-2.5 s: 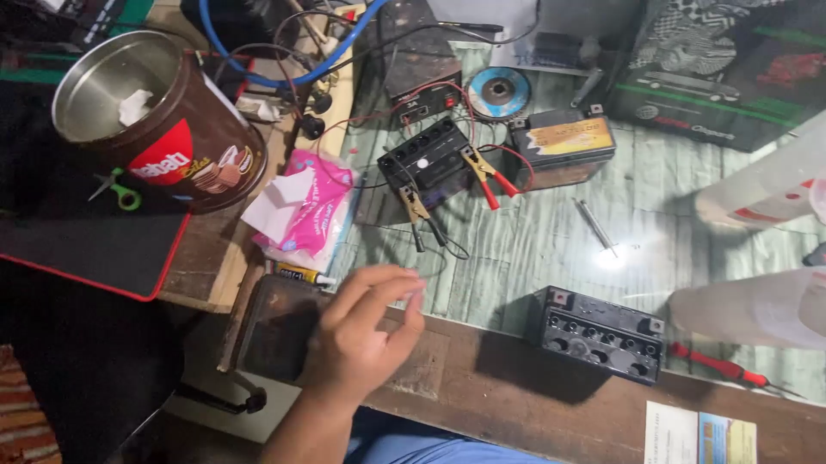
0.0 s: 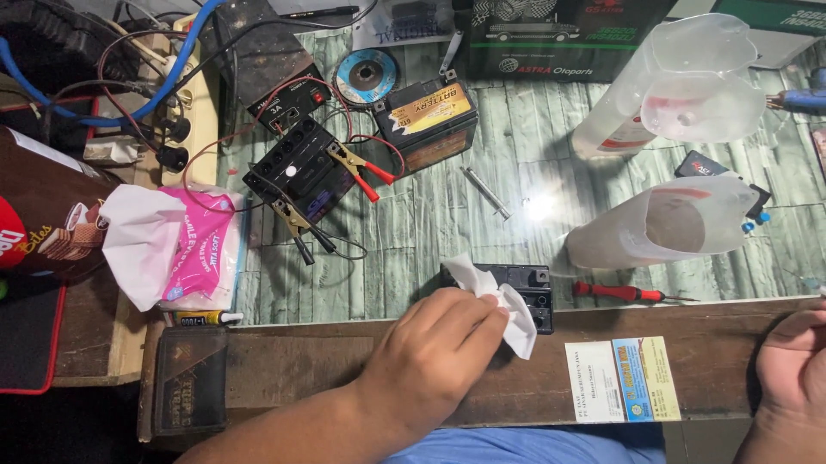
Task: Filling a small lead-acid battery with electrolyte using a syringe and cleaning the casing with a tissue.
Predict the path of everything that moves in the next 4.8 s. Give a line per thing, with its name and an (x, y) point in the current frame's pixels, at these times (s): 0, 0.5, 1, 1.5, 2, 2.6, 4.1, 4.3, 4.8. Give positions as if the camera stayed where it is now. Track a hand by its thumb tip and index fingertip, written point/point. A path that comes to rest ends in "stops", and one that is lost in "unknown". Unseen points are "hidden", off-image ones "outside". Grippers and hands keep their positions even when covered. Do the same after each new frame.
white tissue: (501, 304) (552, 303) (477, 296) (483, 299) (483, 301) (483, 301) (487, 301) (486, 301) (488, 309)
thin plastic syringe: hidden (806, 280) (706, 270) (715, 276) (729, 284) stops
cut-open translucent plastic bottle: (661, 223) (661, 223) (661, 223) (656, 228) (640, 227) (635, 225) stops
red-labelled plastic bottle with funnel top: (665, 93) (665, 93) (665, 93) (665, 93) (665, 93) (665, 93) (672, 98) (673, 101) outside
left hand: (492, 308)/(500, 316) (536, 308)/(528, 332) (474, 308)/(487, 301) (465, 317)/(483, 306) (466, 315)/(480, 305) (467, 315)/(479, 305) (470, 313)/(472, 304) (469, 317)/(471, 301) (403, 328)/(418, 293)
right hand: outside (816, 303)/outside (734, 293)/(722, 287) (628, 275)/(740, 168) (592, 254)/(657, 189) (594, 258)/(679, 153) (625, 139)/(678, 57) (617, 135)/(669, 73) (771, 46)/outside

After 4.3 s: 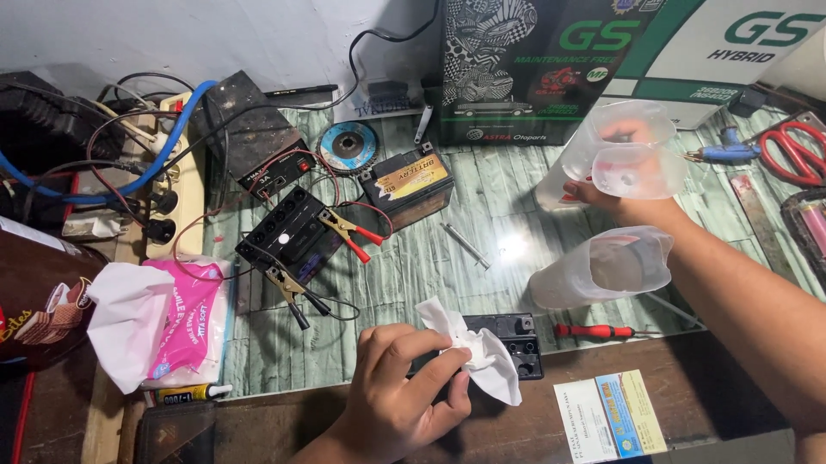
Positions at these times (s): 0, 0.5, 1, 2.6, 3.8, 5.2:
small black battery with open cells: (501, 345) (501, 345) (501, 345) (501, 345) (501, 345) (482, 356)
red-labelled plastic bottle with funnel top: (612, 157) (748, 71) (718, 217) outside hidden hidden
left hand: (463, 370)/(465, 355) (409, 390)/(419, 354) (524, 413)/(452, 250) outside unknown
right hand: (571, 191)/(605, 140) (677, 126)/(747, 29) (565, 272)/(546, 192) unknown

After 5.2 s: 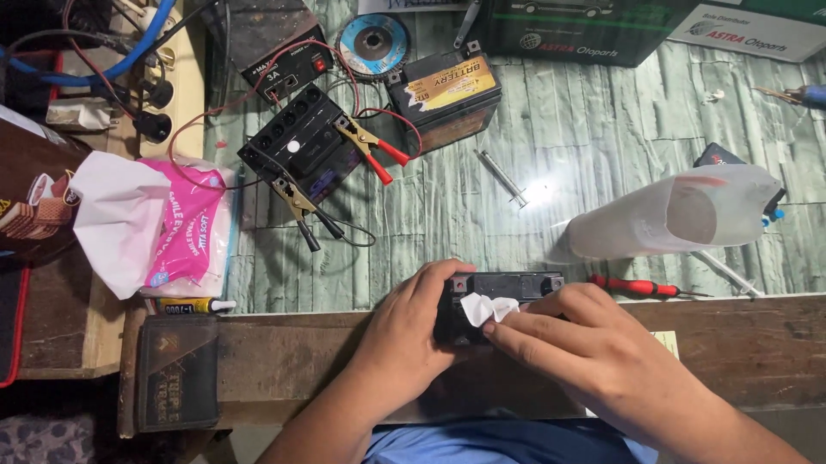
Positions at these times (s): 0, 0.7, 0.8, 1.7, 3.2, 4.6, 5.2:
white tissue: (489, 309) (543, 296) (515, 300) (521, 299) (453, 303) (453, 318) (491, 325)
right hand: (528, 356)/(492, 327) (579, 342)/(545, 311) (542, 352)/(517, 309) (552, 330)/(517, 305) (488, 350)/(456, 325) (489, 352)/(458, 319) (511, 336)/(499, 324)

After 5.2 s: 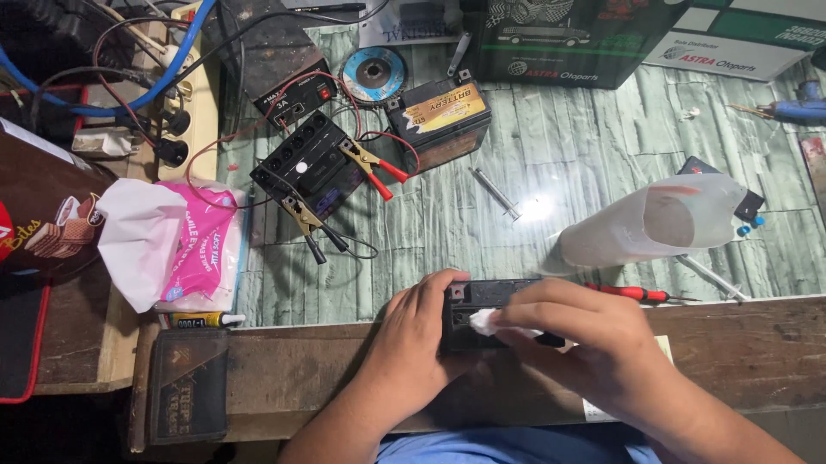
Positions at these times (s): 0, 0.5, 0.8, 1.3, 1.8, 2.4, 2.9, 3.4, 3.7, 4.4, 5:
white tissue: (487, 321) (507, 316) (563, 308) (557, 304) (540, 308) (466, 314) (625, 332) (510, 230) stops
red screwdriver: (635, 294) (635, 294) (635, 294) (635, 294) (635, 294) (635, 294) (635, 294) (635, 294) (635, 294) (653, 284) (650, 295)
right hand: (507, 334)/(495, 323) (538, 334)/(508, 312) (582, 326)/(557, 307) (585, 323)/(554, 306) (568, 330)/(530, 311) (489, 334)/(467, 321) (639, 343)/(638, 330) (647, 338)/(634, 312) (637, 315)/(635, 296) (644, 303)/(649, 281) (657, 299)/(657, 263)

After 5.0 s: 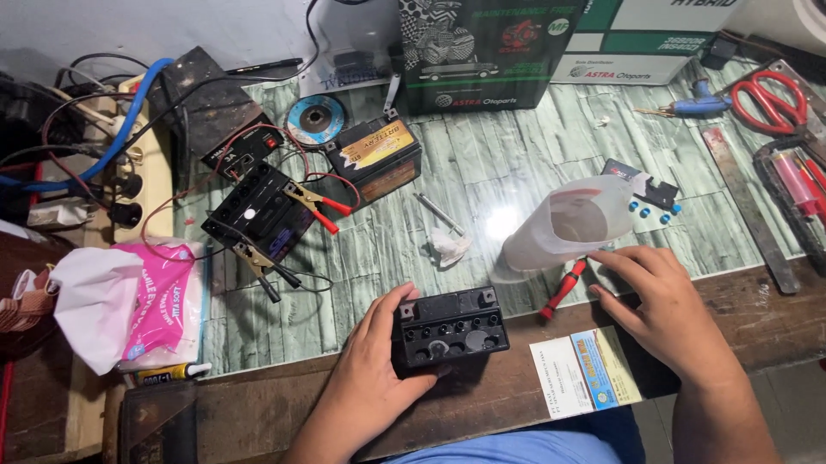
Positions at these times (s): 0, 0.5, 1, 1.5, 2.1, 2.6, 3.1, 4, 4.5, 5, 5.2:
cut-open translucent plastic bottle: (568, 224) (568, 224) (568, 224) (568, 224) (568, 224) (568, 224) (568, 224) (553, 214) (521, 170) (510, 157) (498, 166)
red screwdriver: (563, 289) (535, 317) (651, 253) (673, 205) stops
pair of small blue battery caps: (670, 214) (670, 214) (670, 214) (670, 214) (669, 216) (667, 220) (717, 218) hidden hidden hidden hidden
right hand: (597, 292)/(591, 258) (589, 311)/(572, 282) (676, 266)/(674, 251) (697, 231)/(689, 219) (667, 227)/(662, 206) (670, 227)/(665, 215) (717, 232)/(738, 216) (561, 244)/(550, 187) (530, 201)/(523, 149) (519, 188)/(512, 131) (508, 199)/(498, 143)

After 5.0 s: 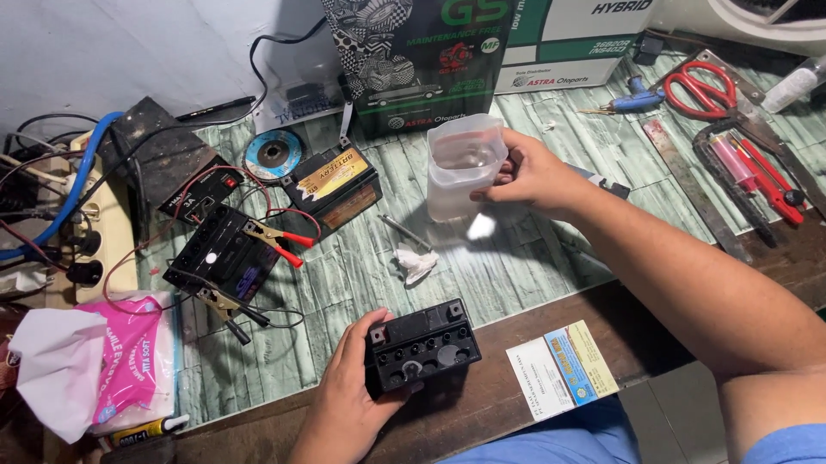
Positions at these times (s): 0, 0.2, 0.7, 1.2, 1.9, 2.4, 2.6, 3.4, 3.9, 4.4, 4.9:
cut-open translucent plastic bottle: (462, 171) (451, 181) (416, 206) stops
bunch of small blue battery caps: (589, 202) (589, 202) (589, 202) (589, 202) (589, 202) (589, 202) (589, 202) (577, 197) (572, 187) (524, 206) (448, 242)
right hand: (475, 199)/(462, 146) (465, 211)/(450, 158) (436, 232)/(416, 179) (515, 218)/(487, 193) (522, 235)/(489, 212) (622, 211)/(608, 197) (609, 216)/(593, 197) (596, 210)/(587, 202) (570, 199)/(566, 190) (516, 222)/(510, 215) (487, 252)/(466, 233)

